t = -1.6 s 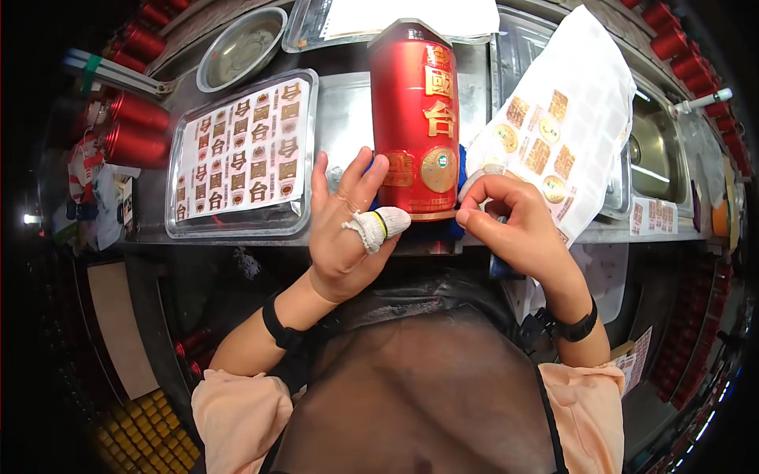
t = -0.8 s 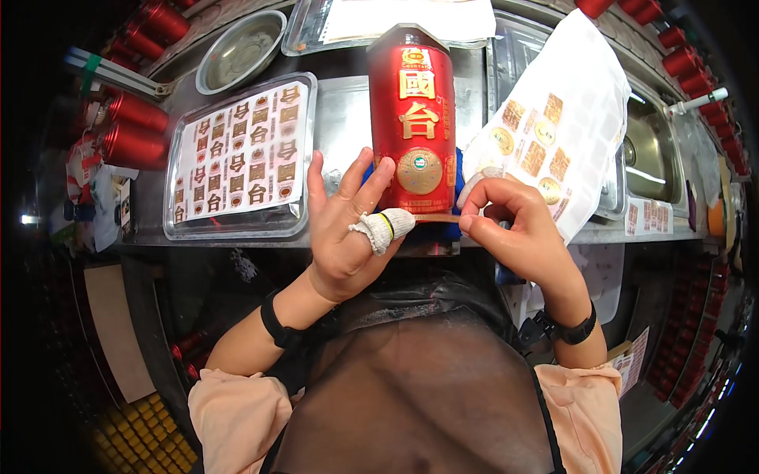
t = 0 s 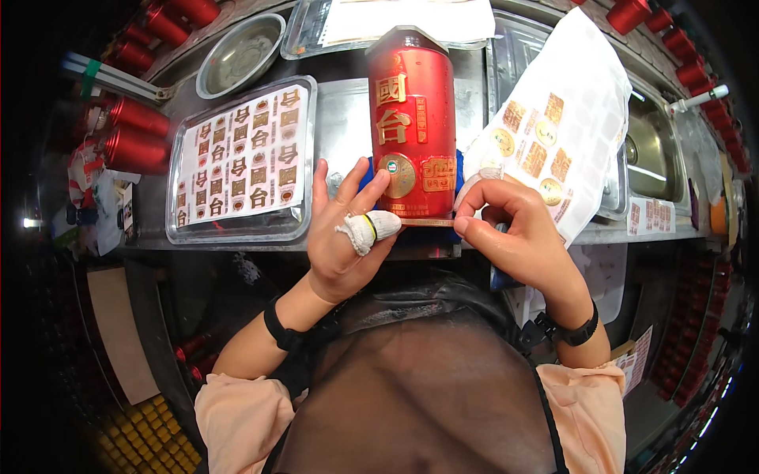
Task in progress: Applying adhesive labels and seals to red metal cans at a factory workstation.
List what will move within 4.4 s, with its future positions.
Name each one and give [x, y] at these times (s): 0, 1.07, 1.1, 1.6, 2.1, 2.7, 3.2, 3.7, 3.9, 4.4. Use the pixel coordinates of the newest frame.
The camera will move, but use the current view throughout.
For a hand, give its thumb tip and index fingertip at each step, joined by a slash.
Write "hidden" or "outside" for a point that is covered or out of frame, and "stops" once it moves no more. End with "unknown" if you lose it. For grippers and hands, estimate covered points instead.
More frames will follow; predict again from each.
thin gold decal strip: [427, 223] [437, 221] [439, 221] [428, 221] [427, 222] [442, 219] [427, 223] stops
left hand: [394, 225]/[393, 220] [402, 224]/[407, 223] [406, 224]/[410, 223] [399, 226]/[400, 223] [413, 226]/[405, 218] [422, 223]/[405, 228] [391, 224]/[399, 220] [391, 225]/[407, 222] [397, 226]/[412, 225] [422, 224]/[411, 208]

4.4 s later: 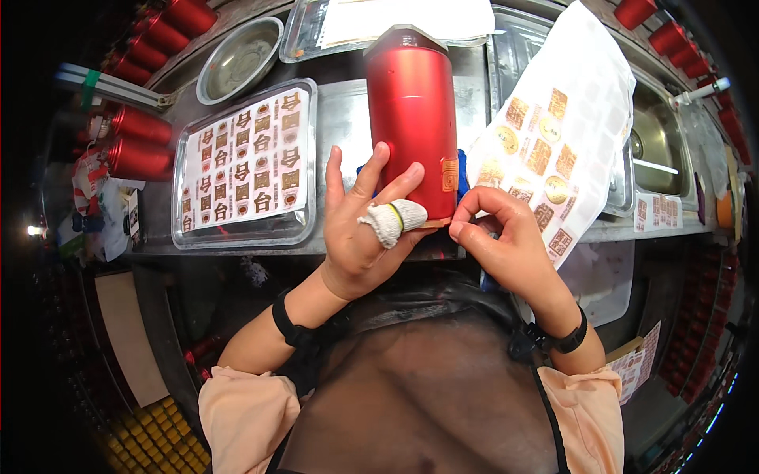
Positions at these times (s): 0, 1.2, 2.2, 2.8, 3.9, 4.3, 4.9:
thin gold decal strip: [436, 223] [437, 222] hidden [419, 224] [425, 226] [415, 223] [415, 227]
left hand: [427, 225]/[415, 209] [395, 225]/[408, 221] [423, 230]/[411, 237] [407, 221]/[399, 161] [433, 226]/[410, 139] [416, 218]/[371, 137] [422, 226]/[368, 139]
right hand: [455, 226]/[461, 228] [431, 222]/[456, 205] [452, 219]/[456, 202] [473, 244]/[455, 234] [470, 249]/[456, 232] [473, 231]/[468, 212] [638, 210]/[641, 201]

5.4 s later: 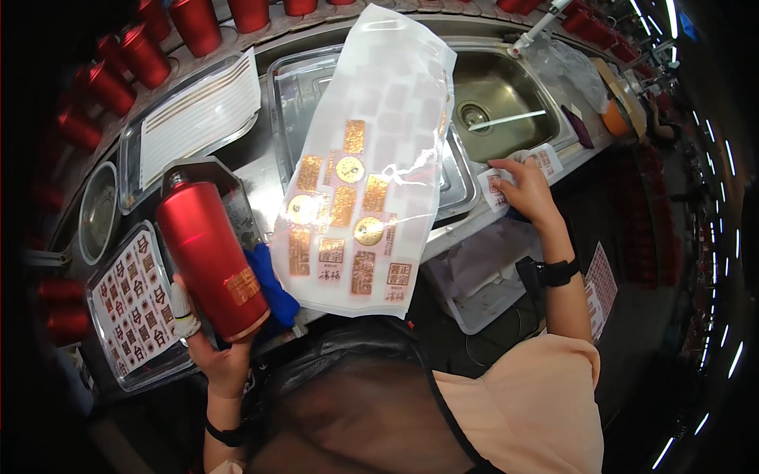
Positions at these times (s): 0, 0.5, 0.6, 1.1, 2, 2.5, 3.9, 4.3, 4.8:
square gold character decal: [493, 190] [493, 187] [493, 184] [431, 204] [127, 320] [126, 284] [161, 257] [162, 256] [172, 252]
left hand: [257, 320]/[180, 282] [261, 320]/[180, 281] [263, 319]/[181, 279] [263, 320]/[184, 279] [266, 325]/[181, 274] [213, 300]/[174, 246] [203, 267]/[189, 235] [200, 263]/[189, 234] [195, 257]/[185, 224]
right hand: [495, 181]/[498, 163] [495, 169]/[499, 164] [497, 166]/[503, 162] [486, 132]/[493, 131] [242, 257]/[246, 248] [195, 233]/[187, 223] [219, 258]/[237, 207] [218, 252]/[238, 204] unknown

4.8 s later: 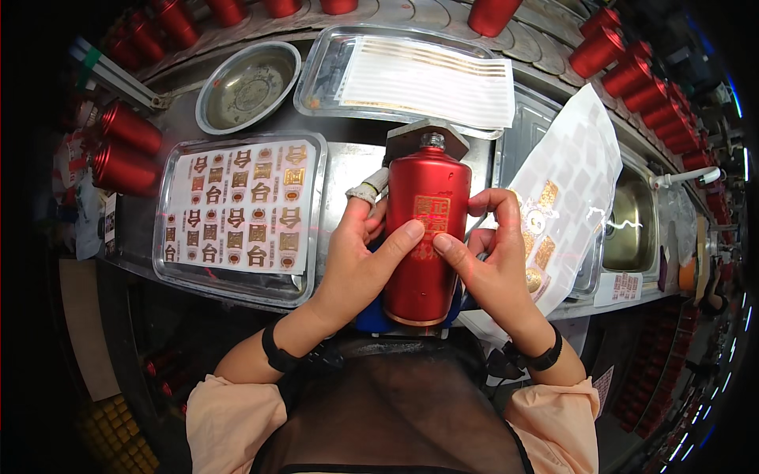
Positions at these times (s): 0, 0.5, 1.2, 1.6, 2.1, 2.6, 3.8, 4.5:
left hand: [414, 225]/[393, 176] [417, 227]/[395, 180] [405, 235]/[393, 191] [414, 243]/[390, 188] [408, 241]/[388, 189] [409, 242]/[388, 191] [420, 210]/[400, 169] [421, 207]/[402, 171]

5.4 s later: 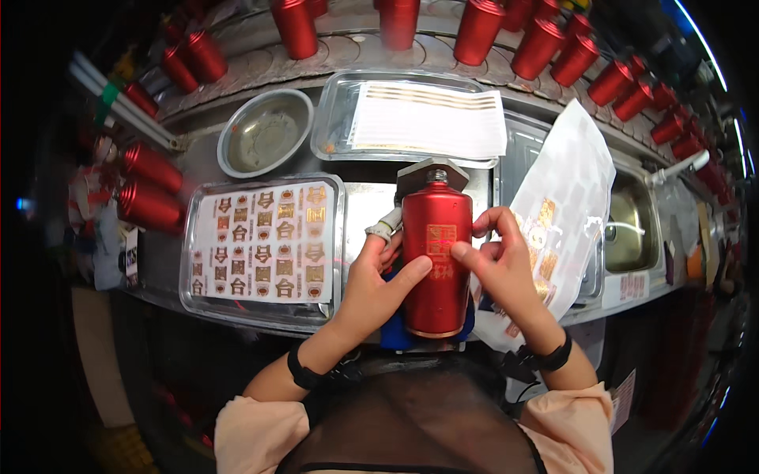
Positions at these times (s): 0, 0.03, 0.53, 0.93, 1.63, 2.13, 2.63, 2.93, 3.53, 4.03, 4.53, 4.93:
red metal bottle with gold labels: [436, 257] [437, 256] [435, 257] [434, 258] [432, 260] [440, 254] [436, 259] [437, 259] [447, 250] [463, 239] [304, 419] outside
thin gold decal strip: [434, 334] [435, 333] [435, 333] [435, 333] [433, 332] [434, 332] [434, 335] [437, 330] [447, 317] [463, 301] [387, 449] hidden
square gold character decal: [441, 245] [439, 244] [436, 245] [436, 240] [433, 243] [441, 244] [441, 237] [445, 228] [455, 229] [463, 213] [305, 407] hidden
dark blue squeegee card: hidden hidden [493, 245] [448, 261] [460, 197] [452, 320] [472, 316] [455, 253] [502, 288] hidden hidden hidden
left hand: [426, 261]/[402, 212] [425, 266]/[401, 214] [432, 282]/[404, 224] [420, 276]/[400, 218] [389, 262]/[396, 222] [401, 255]/[402, 217] [435, 291]/[449, 260] [416, 253]/[430, 220] [437, 178]/[422, 183] [441, 156]/[426, 149] [230, 389]/[234, 376] [229, 469]/outside
right hand: [456, 243]/[478, 229] [462, 236]/[481, 226] [481, 258]/[495, 229] [461, 280]/[459, 271] [454, 222]/[459, 207] [459, 295]/[461, 287] [474, 317]/[476, 308] [451, 254]/[464, 236] [506, 280]/[505, 262] [445, 321]/[486, 238] [398, 385]/[327, 358] [353, 337]/[304, 287]

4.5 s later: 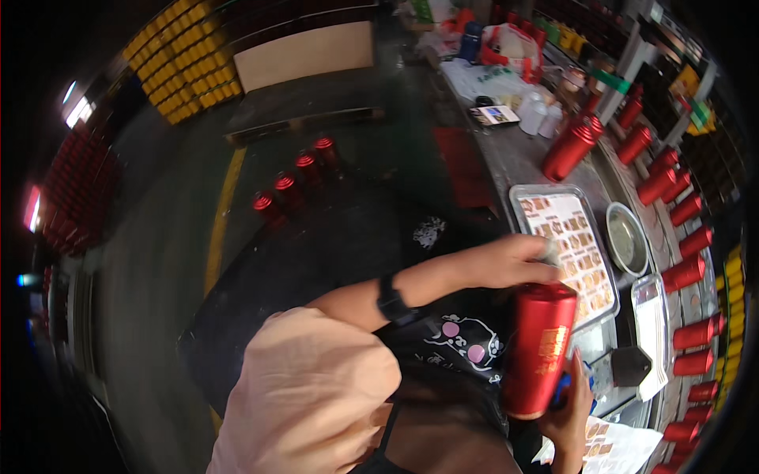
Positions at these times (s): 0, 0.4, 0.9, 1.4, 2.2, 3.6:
red metal bottle with gold labels: [538, 346] [299, 220] [255, 227] [249, 225] [249, 225] hidden
plain red metal bottle: [569, 152] [569, 152] [569, 152] [569, 152] [563, 151] [590, 389]
left hand: [553, 280]/[546, 277] [301, 219]/[290, 220] [250, 217]/[241, 222] [277, 200]/[268, 203] [581, 152]/[568, 121] [624, 391]/[624, 354]
right hand: [531, 400]/[577, 348] [566, 357]/[590, 315] [605, 369]/[624, 350] [593, 395]/[614, 377] [579, 414]/[600, 399] [551, 417]/[600, 410]

